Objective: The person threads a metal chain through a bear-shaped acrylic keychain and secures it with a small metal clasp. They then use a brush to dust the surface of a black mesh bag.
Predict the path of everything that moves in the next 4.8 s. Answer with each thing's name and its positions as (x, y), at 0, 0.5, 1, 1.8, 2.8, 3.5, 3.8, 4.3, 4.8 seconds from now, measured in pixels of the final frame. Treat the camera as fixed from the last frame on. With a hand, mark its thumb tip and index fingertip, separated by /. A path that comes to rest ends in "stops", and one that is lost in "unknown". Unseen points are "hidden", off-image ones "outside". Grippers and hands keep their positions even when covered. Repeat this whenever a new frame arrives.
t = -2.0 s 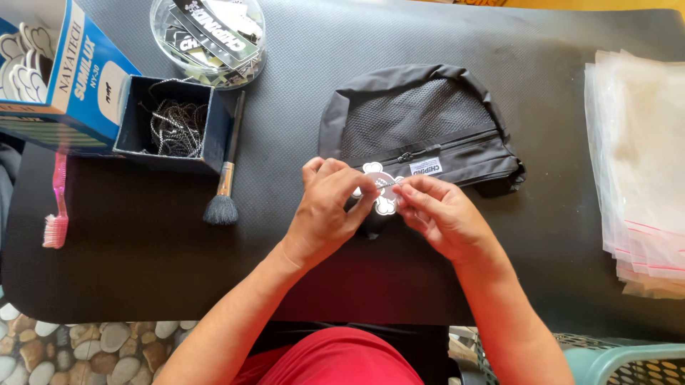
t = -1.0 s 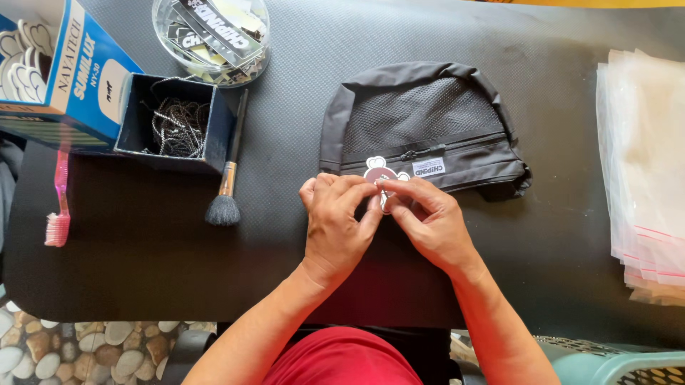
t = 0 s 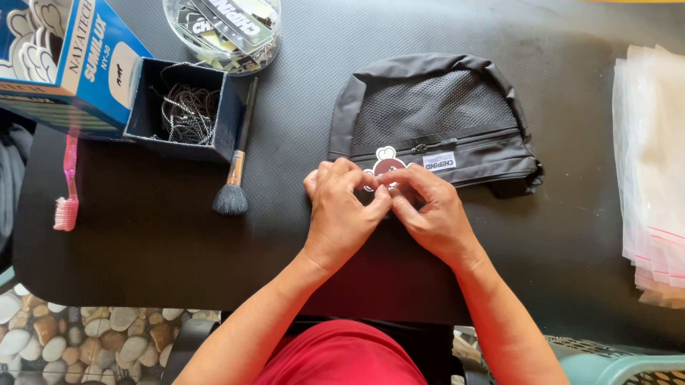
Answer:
left hand: (386, 192)/(375, 195) (383, 192)/(379, 191) (384, 193)/(379, 192) (386, 194)/(383, 192) (383, 195)/(383, 193) (383, 188)/(379, 188) (382, 188)/(378, 184) stops

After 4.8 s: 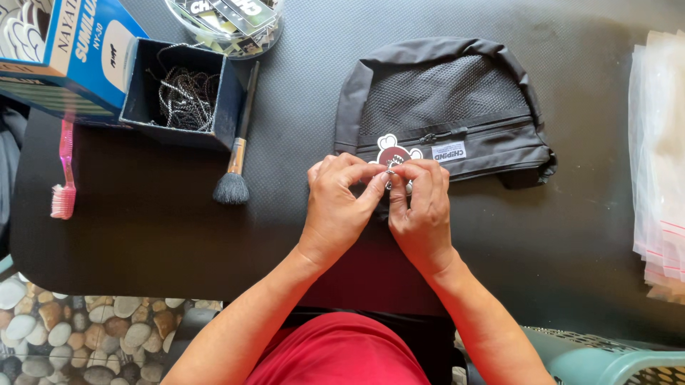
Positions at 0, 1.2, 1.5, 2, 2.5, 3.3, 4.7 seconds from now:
bear-shaped keychain tag: (394, 161) (393, 163) (392, 164) (393, 164) (393, 166) (391, 162) (408, 170)
small metal ball chain: (390, 174) (390, 170) (389, 173) (388, 171) (391, 171) (395, 171) (406, 169)
left hand: (387, 178)/(387, 172) (388, 177)/(385, 178) (389, 175)/(384, 177) (385, 175)/(386, 173) (392, 171)/(386, 177) (394, 168)/(393, 173) (406, 172)/(400, 172)
right hand: (394, 173)/(394, 171) (395, 173)/(397, 169) (392, 178)/(394, 175) (389, 178)/(395, 174) (387, 180)/(394, 178) (396, 183)/(399, 175) (409, 180)/(423, 172)

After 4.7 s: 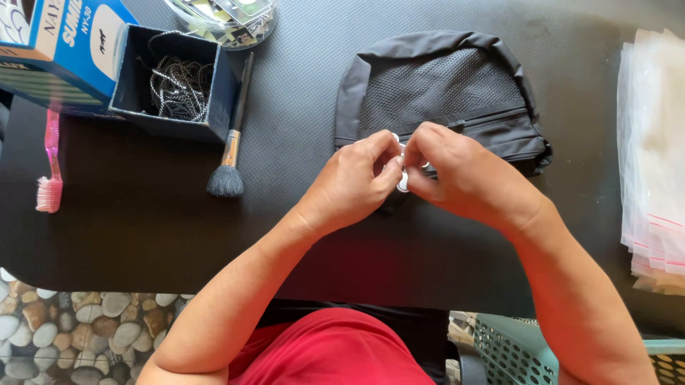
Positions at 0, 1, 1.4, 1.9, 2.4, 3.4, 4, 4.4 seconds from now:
right hand: (405, 172)/(419, 164) (407, 160)/(418, 163) (406, 162)/(424, 145) (409, 163)/(401, 151) (407, 161)/(404, 158) (407, 167)/(407, 158) (409, 166)/(407, 165) (405, 170)/(410, 174)

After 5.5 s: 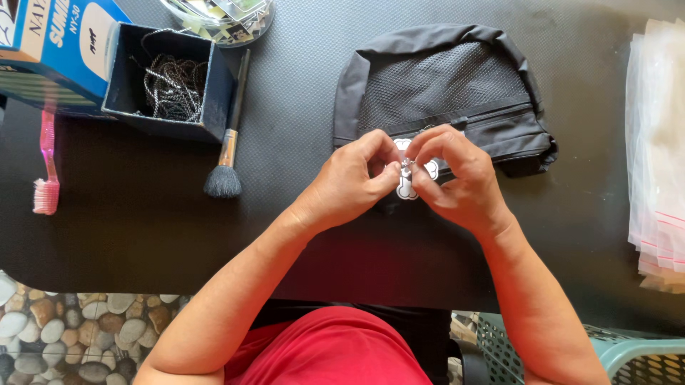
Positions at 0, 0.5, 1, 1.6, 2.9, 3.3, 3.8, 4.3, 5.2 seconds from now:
left hand: (403, 170)/(398, 166) (398, 164)/(399, 159) (396, 158)/(394, 157) (398, 157)/(395, 158) (405, 145)/(404, 146) (394, 146)/(400, 127) (401, 173)/(396, 170) (404, 178)/(400, 172) (400, 164)/(401, 167)
right hand: (410, 163)/(415, 165) (402, 172)/(405, 154) (406, 165)/(407, 158) (404, 164)/(401, 157) (409, 172)/(403, 156) (404, 161)/(401, 160) (426, 160)/(435, 153) (415, 158)/(413, 153) (408, 166)/(406, 165)

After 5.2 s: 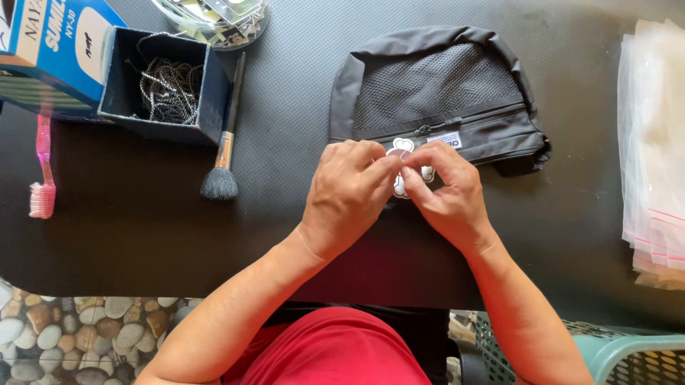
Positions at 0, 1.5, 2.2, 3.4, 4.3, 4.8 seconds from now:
small metal ball chain: (402, 164) (397, 169) (392, 169) stops
left hand: (395, 164)/(396, 167) (392, 173)/(388, 175) (385, 171)/(388, 169) stops
right hand: (404, 166)/(401, 165) (404, 169)/(400, 166) (401, 174)/(400, 164) (392, 177)/(393, 172) (390, 183)/(404, 163) (393, 176)/(395, 170)

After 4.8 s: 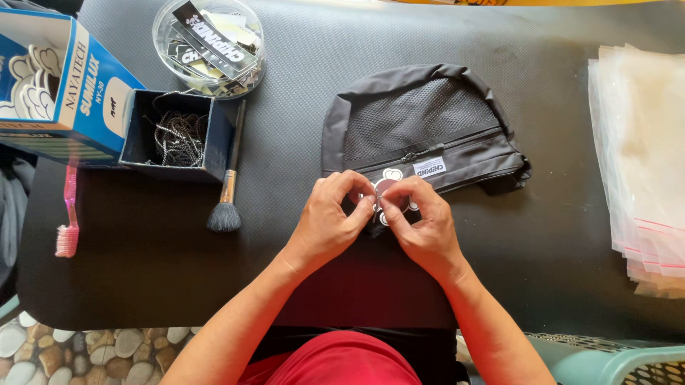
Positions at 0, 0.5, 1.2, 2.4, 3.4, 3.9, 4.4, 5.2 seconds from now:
small metal ball chain: (378, 200) (382, 198) (387, 192) (395, 196) (384, 221) (388, 202) (392, 199) (404, 196)
left hand: (374, 198)/(372, 196) (377, 197)/(372, 196) (386, 202)/(383, 192) (381, 201)/(384, 197) (382, 206)/(379, 200) (389, 207)/(387, 198) (388, 206)/(388, 200) (404, 200)/(400, 198)
right hand: (381, 201)/(383, 196) (384, 196)/(389, 197) (389, 193)/(395, 190) (415, 194)/(412, 179) (392, 243)/(396, 240) (395, 207)/(394, 202) (403, 196)/(401, 196) (411, 194)/(408, 194)

